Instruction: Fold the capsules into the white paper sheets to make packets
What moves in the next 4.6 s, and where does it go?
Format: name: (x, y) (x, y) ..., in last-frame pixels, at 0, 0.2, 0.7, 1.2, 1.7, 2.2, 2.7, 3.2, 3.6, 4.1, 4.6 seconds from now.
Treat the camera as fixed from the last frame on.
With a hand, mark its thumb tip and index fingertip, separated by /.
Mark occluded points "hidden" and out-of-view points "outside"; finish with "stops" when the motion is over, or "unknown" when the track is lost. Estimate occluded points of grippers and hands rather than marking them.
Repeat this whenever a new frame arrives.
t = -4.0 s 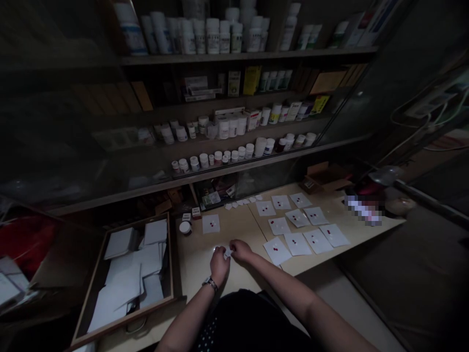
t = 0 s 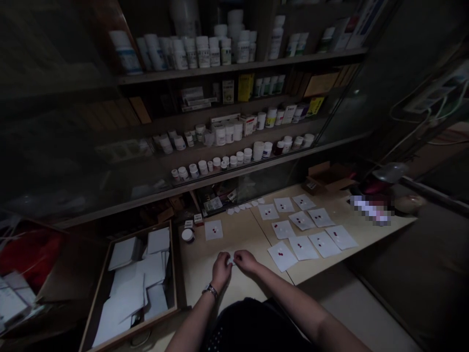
left hand: (229, 265)/(232, 259) (231, 264)/(235, 261) (232, 262)/(235, 263) (233, 262)/(235, 264) (233, 263)/(235, 265) (231, 262)/(234, 258) (232, 270)/(235, 257) (235, 275)/(234, 258) (235, 272)/(235, 258) (233, 279)/(236, 263) (225, 274)/(230, 266)
right hand: (235, 261)/(234, 262) (236, 260)/(235, 263) (238, 259)/(235, 261) (237, 263)/(232, 262) (237, 264)/(236, 264) (237, 260)/(235, 259) (235, 258)/(237, 257) (240, 257)/(237, 257) (237, 255)/(236, 254) (238, 251)/(236, 249) (236, 265)/(229, 259)

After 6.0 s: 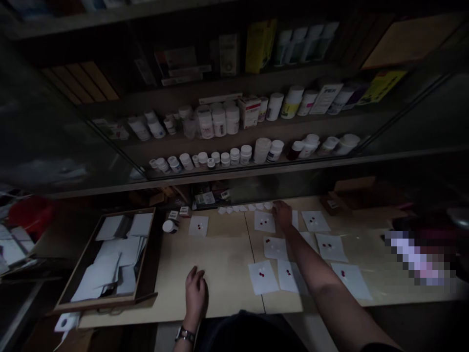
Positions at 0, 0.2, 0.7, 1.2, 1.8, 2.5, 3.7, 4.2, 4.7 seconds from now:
white paper sheet with capsules: (263, 277) (263, 277) (261, 275) (225, 267) (193, 267) (195, 268) (197, 267) (197, 265) (196, 263)
left hand: (200, 278)/(203, 272) (201, 275)/(204, 269) (203, 275)/(207, 270) (192, 277)/(197, 272) (189, 285)/(195, 276) (191, 284)/(196, 278) (190, 281)/(193, 281) (190, 278)/(193, 277) (190, 273)/(192, 275)
right hand: (274, 209)/(272, 205) (281, 219)/(277, 217) (269, 286)/(264, 285) (227, 288)/(226, 277) (199, 274)/(197, 266) (201, 273)/(202, 273) (204, 281)/(202, 276) (202, 277)/(202, 276) (201, 271)/(202, 271)

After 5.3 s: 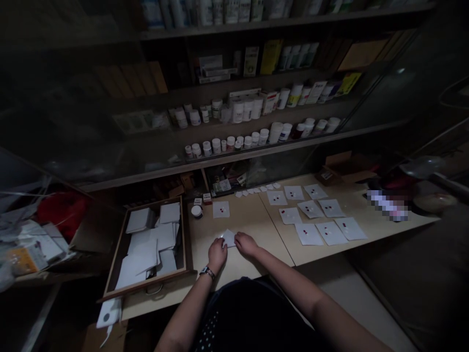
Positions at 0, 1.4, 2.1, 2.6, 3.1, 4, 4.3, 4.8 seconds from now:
left hand: (224, 245)/(225, 243) (232, 252)/(230, 238) (231, 255)/(233, 241) (231, 256)/(232, 254) (233, 257)/(233, 256) (230, 250)/(233, 253) (230, 251)/(234, 245) (230, 249)/(231, 237)
right hand: (235, 242)/(235, 243) (238, 252)/(232, 243) (237, 255)/(233, 245) (238, 247)/(237, 248) (238, 247)/(237, 248) (238, 252)/(237, 248) (238, 247)/(237, 248) (238, 246)/(237, 249)

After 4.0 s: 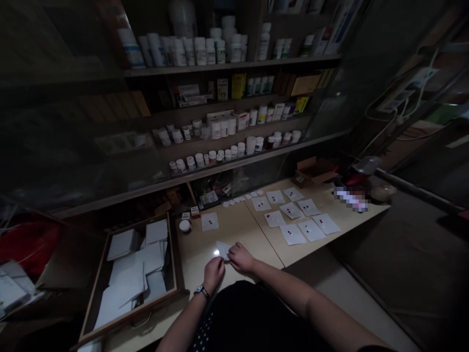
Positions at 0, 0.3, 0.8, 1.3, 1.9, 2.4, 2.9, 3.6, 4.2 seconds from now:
left hand: (222, 262)/(225, 265) (222, 264)/(225, 256) (222, 261)/(222, 249) (222, 258)/(221, 247) (219, 253)/(219, 245) (226, 266)/(227, 252) (221, 250)/(224, 250) (220, 248)/(222, 244) (221, 251)/(225, 252)
right hand: (230, 262)/(229, 259) (230, 257)/(229, 259) (229, 256)/(229, 260) (230, 255)/(229, 257) (229, 252)/(229, 254) (230, 253)/(226, 250) (233, 267)/(226, 252) stops

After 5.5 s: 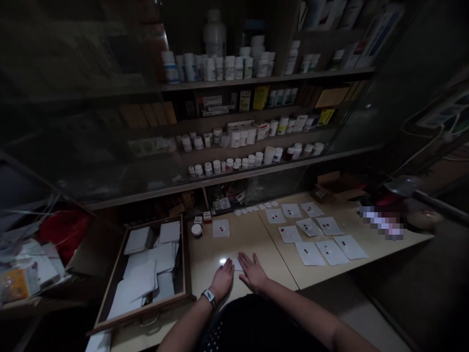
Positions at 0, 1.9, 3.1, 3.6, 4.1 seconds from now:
left hand: (230, 276)/(236, 267) (237, 281)/(240, 277) (238, 286)/(240, 272) stops
right hand: (239, 278)/(236, 260) (240, 264)/(237, 263) (241, 266)/(241, 269) (242, 269)/(242, 273) (243, 271)/(243, 274)

